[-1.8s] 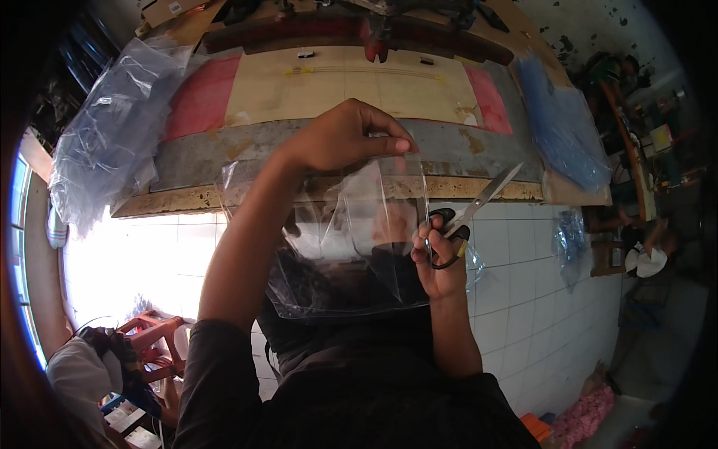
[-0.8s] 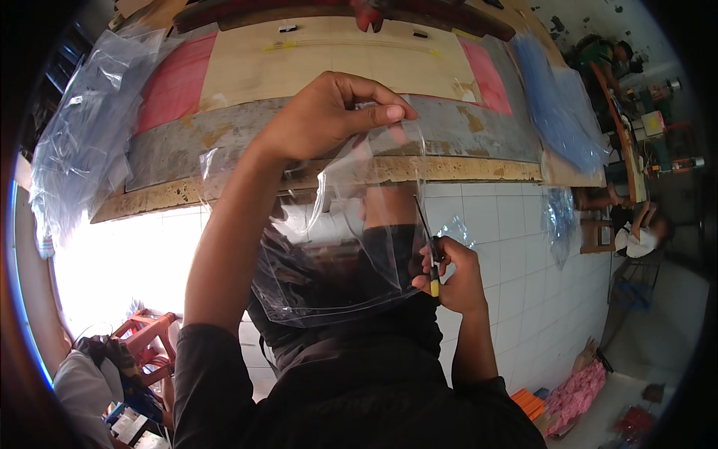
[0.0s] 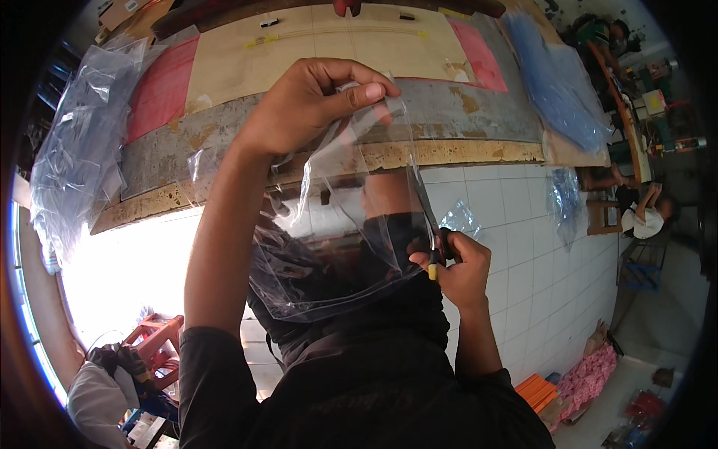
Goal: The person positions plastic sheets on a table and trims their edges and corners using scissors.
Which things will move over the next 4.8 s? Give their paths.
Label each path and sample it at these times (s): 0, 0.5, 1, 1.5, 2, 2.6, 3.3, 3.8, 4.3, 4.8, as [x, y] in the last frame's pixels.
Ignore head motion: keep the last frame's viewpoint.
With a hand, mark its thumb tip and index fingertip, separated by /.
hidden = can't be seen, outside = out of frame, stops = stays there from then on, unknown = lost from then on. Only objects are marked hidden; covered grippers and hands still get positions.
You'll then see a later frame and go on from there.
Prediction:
clear plastic sheet: [332, 218] [329, 215] [329, 213] [325, 209] [318, 203] [318, 202] [317, 200] [314, 195] stops
black-handled scissors with yellow tip: [432, 226] [433, 222] [436, 220] [429, 200] [430, 186] [432, 183] [438, 188] [436, 175] [439, 172] [466, 172]
left hand: [385, 90]/[390, 96] [386, 88]/[391, 93] [385, 88]/[392, 92] [388, 90]/[394, 95] [389, 94]/[393, 83] [389, 95]/[390, 80] [392, 96]/[394, 74] [394, 98]/[395, 62] [398, 107]/[395, 70] [394, 105]/[390, 73]
right hand: [411, 256]/[438, 247] [424, 250]/[442, 251] [418, 252]/[443, 244] [402, 239]/[439, 225] [395, 224]/[431, 209] [408, 218]/[434, 217] [417, 218]/[436, 218] [405, 209]/[438, 206] [413, 201]/[445, 203] [440, 199]/[447, 198]

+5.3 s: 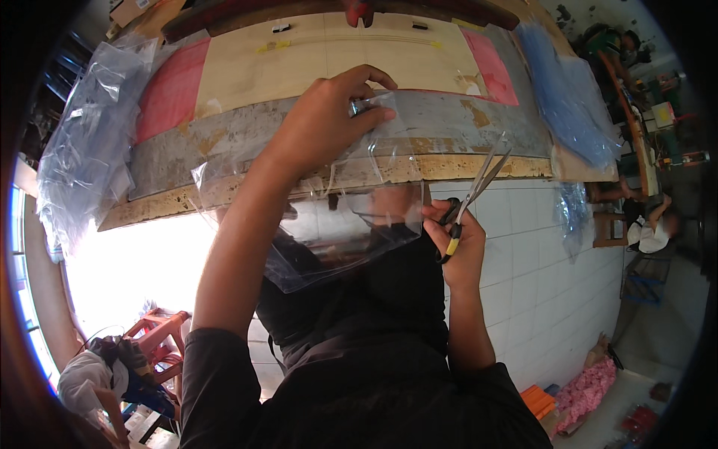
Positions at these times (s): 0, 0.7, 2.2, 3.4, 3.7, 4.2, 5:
clear plastic sheet: [323, 198] [318, 201] [387, 243] [352, 176] [352, 172] [351, 174] [345, 173]
black-handled scissors with yellow tip: [466, 203] [495, 181] [494, 114] stops
left hand: [389, 115]/[383, 83] [380, 110]/[380, 94] [215, 252]/[207, 199] [246, 140]/[248, 128] [249, 137]/[238, 113] [369, 196]/[347, 133] [368, 194]/[347, 132]
right hand: [423, 224]/[433, 205] [459, 210]/[481, 192] [526, 245]/[513, 189] [467, 121]/[463, 119] [454, 122]/[456, 110] [451, 142]/[438, 123] [423, 166]/[419, 134]

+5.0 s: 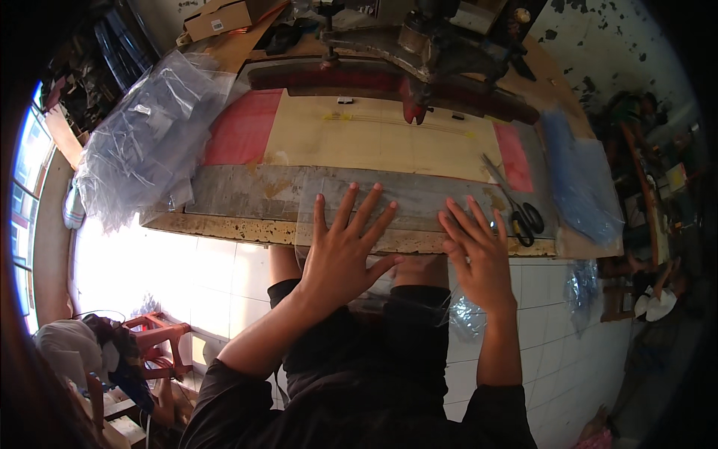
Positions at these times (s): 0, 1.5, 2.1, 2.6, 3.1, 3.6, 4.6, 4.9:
clear plastic sheet: [384, 238] hidden hidden hidden hidden [392, 245] [362, 245] [352, 242]
black-handled scissors with yellow tip: [512, 201] [512, 194] [494, 186] [432, 174] [478, 188] [483, 184] [369, 168] [338, 162]
right hand: [447, 242]/[448, 214] [521, 172]/[508, 202] [503, 160]/[487, 197] [440, 148]/[431, 186] [489, 163]/[472, 198] [495, 157]/[477, 193] [376, 138]/[369, 181] [341, 131]/[337, 174]

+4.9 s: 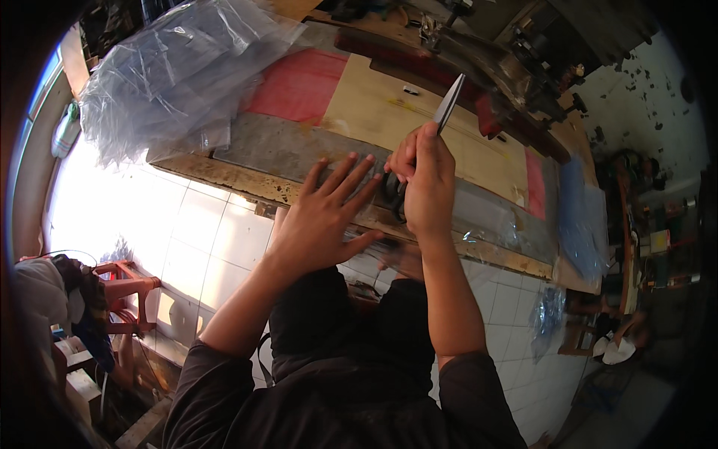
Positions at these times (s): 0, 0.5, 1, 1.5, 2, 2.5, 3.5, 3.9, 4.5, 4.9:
clear plastic sheet: [395, 230] [386, 230] [383, 227] [382, 229] [387, 230] [387, 230] [413, 231] [415, 231] [418, 230] [420, 234]
black-handled scissors with yellow tip: [422, 152] [392, 134] [361, 120] [352, 123] [387, 125] [379, 127] [500, 186] [521, 200] [558, 219] [548, 227]
left hand: [377, 233]/[375, 175] [365, 231]/[355, 194] [365, 232]/[351, 202] [360, 232]/[345, 209] [362, 231]/[356, 198] stops
right hand: [434, 124]/[411, 162] [409, 106]/[390, 149] [368, 91]/[360, 138] [360, 97]/[346, 135] [407, 93]/[381, 131] [388, 95]/[377, 143] [498, 155]/[488, 191] [519, 175]/[509, 206] [553, 212]/[542, 218] [542, 225]/[547, 221]

